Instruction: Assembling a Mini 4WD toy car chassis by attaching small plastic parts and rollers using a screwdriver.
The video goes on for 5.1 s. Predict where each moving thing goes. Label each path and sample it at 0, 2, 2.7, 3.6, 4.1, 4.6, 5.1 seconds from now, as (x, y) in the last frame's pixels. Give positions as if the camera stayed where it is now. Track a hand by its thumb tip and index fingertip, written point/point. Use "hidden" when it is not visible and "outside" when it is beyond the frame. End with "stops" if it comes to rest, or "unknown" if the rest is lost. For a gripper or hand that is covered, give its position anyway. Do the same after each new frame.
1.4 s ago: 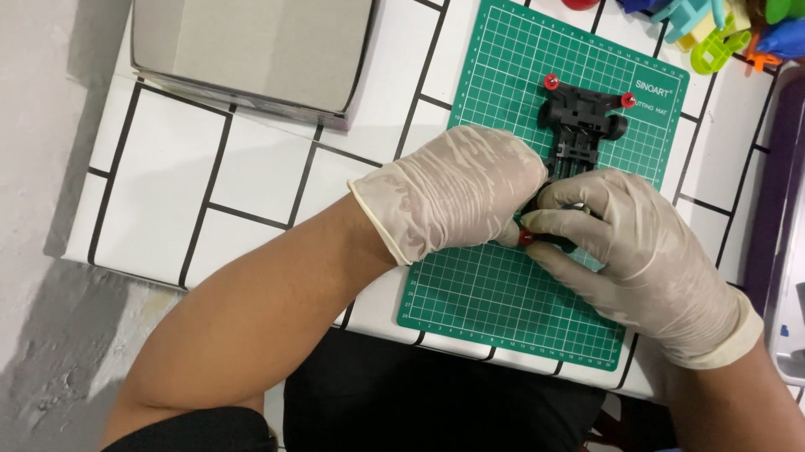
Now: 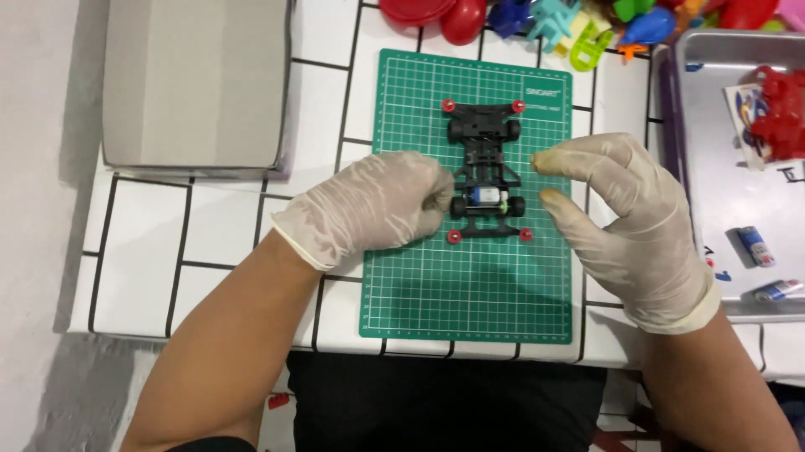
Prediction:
black Mini 4WD chassis with red rollers: (485, 169) (518, 176) (519, 170) (518, 173) (515, 177) (600, 194) (600, 194)
blue-handled screwdriver: hidden hidden hidden hidden hidden outside (800, 220)
left hand: (432, 215)/(425, 224) (490, 121)/(483, 103) (487, 119)/(484, 106) (483, 113)/(485, 112) (481, 115)/(480, 112) (641, 192)/(640, 185) (659, 256)/(665, 256)
right hand: (539, 187)/(546, 162) outside outside (777, 252)/(801, 229) outside outside (785, 238)/(799, 245)

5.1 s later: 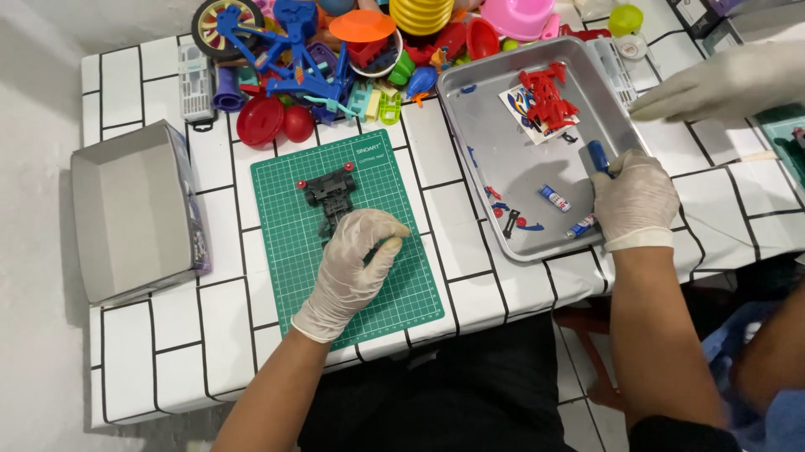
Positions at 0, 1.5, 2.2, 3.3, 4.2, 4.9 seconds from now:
blue-handled screwdriver: (600, 158) (327, 131) (323, 143) (326, 144) (326, 148) (327, 152)
left hand: (397, 235)/(405, 234) (332, 151)/(334, 139) (330, 160)/(332, 139) (332, 162)/(335, 144) (340, 167)/(342, 147) (338, 170)/(347, 156)
right hand: (598, 175)/(612, 176) (330, 141)/(318, 99) (329, 148)/(311, 118) (333, 149)/(314, 119) (325, 152)/(312, 131) (323, 158)/(320, 139)

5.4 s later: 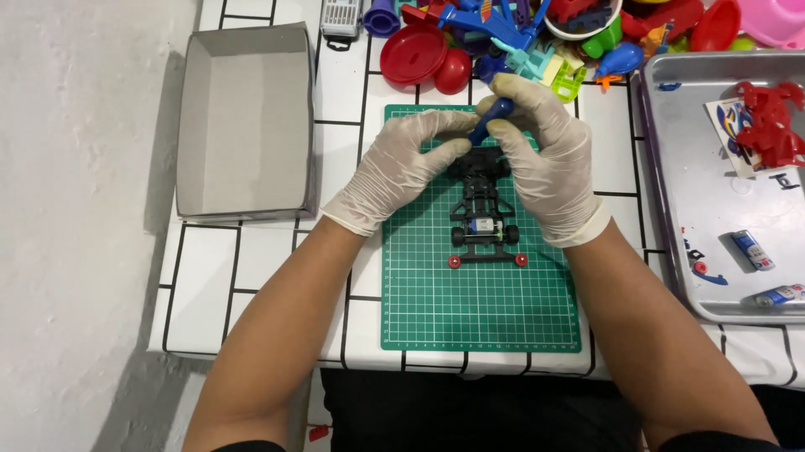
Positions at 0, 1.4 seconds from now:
blue-handled screwdriver: (492, 119) (459, 119)
left hand: (472, 141)/(478, 117) (453, 144)/(461, 121)
right hand: (491, 120)/(498, 84) (455, 128)/(459, 82)

